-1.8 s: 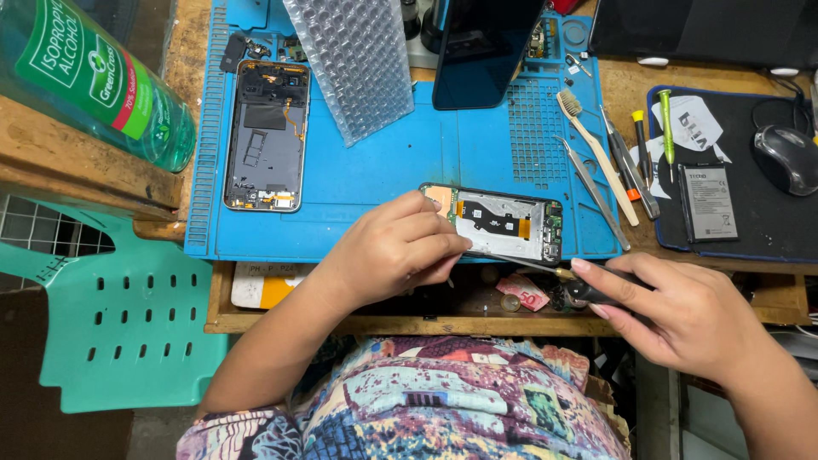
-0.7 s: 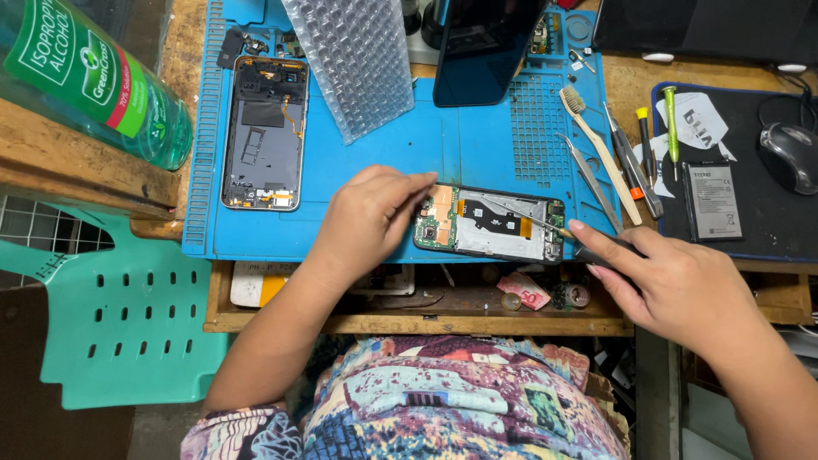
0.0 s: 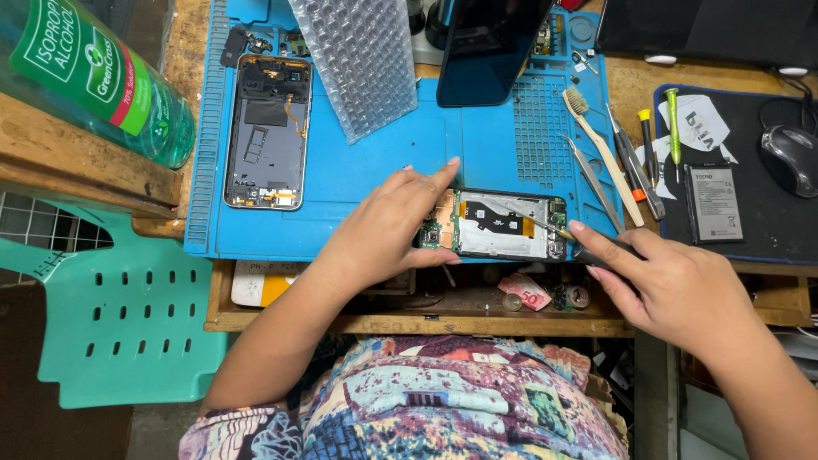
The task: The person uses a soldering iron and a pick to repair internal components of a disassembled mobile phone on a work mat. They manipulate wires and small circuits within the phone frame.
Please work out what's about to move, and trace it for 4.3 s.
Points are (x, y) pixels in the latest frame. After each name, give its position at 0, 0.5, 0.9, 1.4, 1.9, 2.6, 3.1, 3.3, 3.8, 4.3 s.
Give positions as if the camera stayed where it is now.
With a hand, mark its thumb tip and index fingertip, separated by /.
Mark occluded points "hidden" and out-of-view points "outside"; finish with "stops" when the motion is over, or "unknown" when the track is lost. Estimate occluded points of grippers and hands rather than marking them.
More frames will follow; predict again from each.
black-handled tool with thin metal shaft (soldering iron): (579, 241) (601, 248) (584, 243) (578, 241) (577, 245) (594, 232) (600, 234) (586, 239) stops
left hand: (457, 262)/(454, 159) (471, 326)/(472, 201) (467, 308)/(475, 237) stops
right hand: (591, 274)/(569, 222) (609, 282)/(601, 230) (592, 276)/(579, 226) (592, 274)/(573, 225) (589, 278)/(570, 230) (604, 263)/(590, 209) (598, 259)/(603, 200) (590, 267)/(579, 214) (585, 272)/(568, 220) (585, 265)/(571, 214)

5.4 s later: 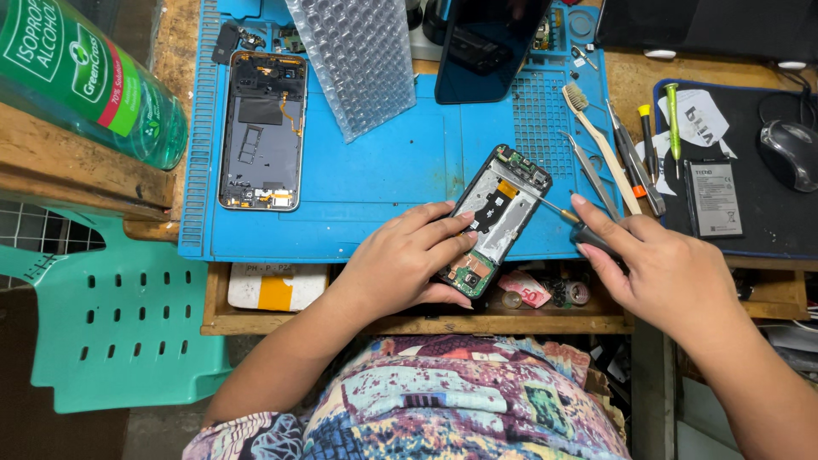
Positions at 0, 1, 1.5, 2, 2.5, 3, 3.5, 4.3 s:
black-handled tool with thin metal shaft (soldering iron): (580, 226) (583, 226) (584, 228) (575, 283) (598, 255) (584, 231) (587, 224) (583, 230)
left hand: (467, 306)/(470, 237) (469, 305)/(470, 237) (469, 303)/(471, 232) (468, 279)/(469, 230) (414, 225)/(382, 230) (462, 276)/(461, 207) (465, 289)/(458, 206) (465, 289)/(459, 206)
right hand: (584, 253)/(574, 202) (584, 253)/(574, 203) (589, 255)/(581, 203) (583, 311)/(572, 259) (598, 281)/(594, 230) (589, 258)/(577, 209) (593, 253)/(581, 203) (587, 257)/(576, 206)

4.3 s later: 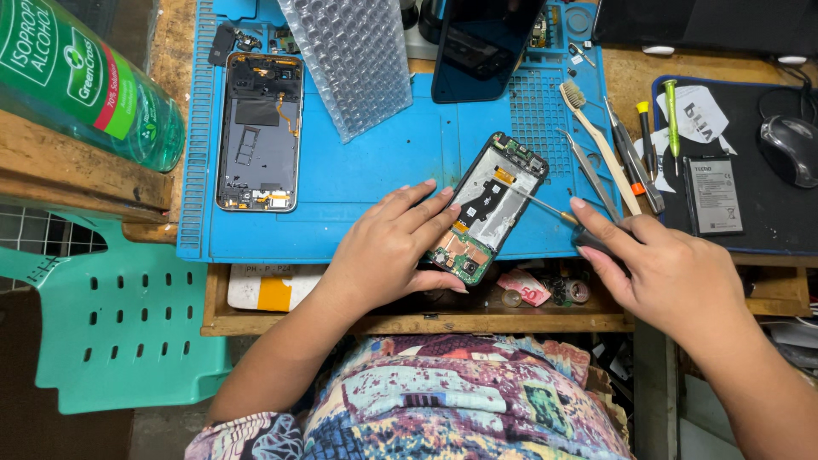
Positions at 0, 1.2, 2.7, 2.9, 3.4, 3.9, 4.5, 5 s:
open phone frame with circuit boards: (487, 208) (491, 207) (505, 206) (504, 207) (503, 205) (504, 204) (503, 205) (503, 197)
black-handled tool with thin metal shaft (soldering iron): (582, 229) (560, 314) (599, 281) (600, 281) (585, 295) (582, 300) (592, 290) (627, 277)
left hand: (463, 289)/(456, 206) (447, 293)/(433, 278) (479, 283)/(464, 205) (479, 283)/(464, 204) (479, 282)/(463, 204) (479, 281)/(463, 204) (478, 282)/(462, 206) (457, 270)/(478, 234)
right hand: (586, 256)/(575, 205) (578, 341)/(563, 296) (602, 305)/(601, 256) (604, 303)/(602, 254) (593, 322)/(589, 271) (587, 325)/(582, 275) (593, 317)/(592, 266) (621, 300)/(641, 253)

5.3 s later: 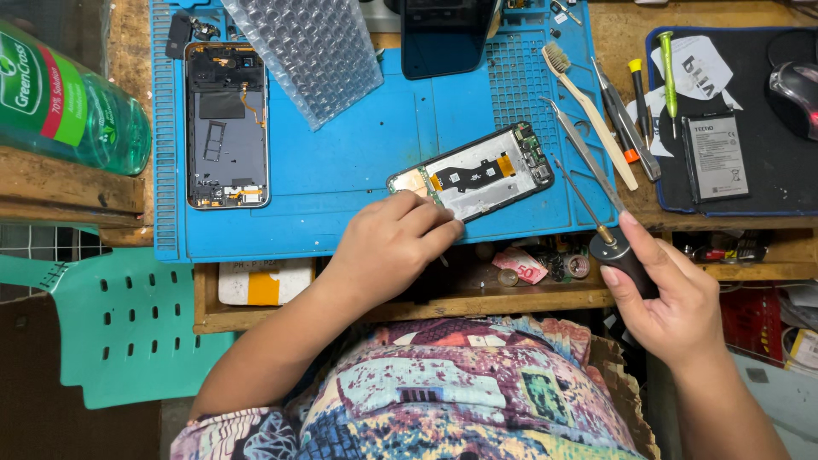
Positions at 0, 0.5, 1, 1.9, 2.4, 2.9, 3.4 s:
black-handled tool with thin metal shaft (soldering iron): (610, 244) (603, 245) (602, 245) (611, 232) (560, 245) (520, 253) (555, 235)
left hand: (439, 242)/(452, 227) (450, 235)/(461, 209) (463, 215)/(456, 205) (434, 256)/(387, 152) (435, 258)/(350, 153) stops
right hand: (606, 267)/(626, 217) (601, 269)/(616, 218) (601, 268)/(615, 218) (607, 257)/(627, 206) (562, 271)/(568, 220) (526, 277)/(525, 228) (553, 261)/(570, 210)

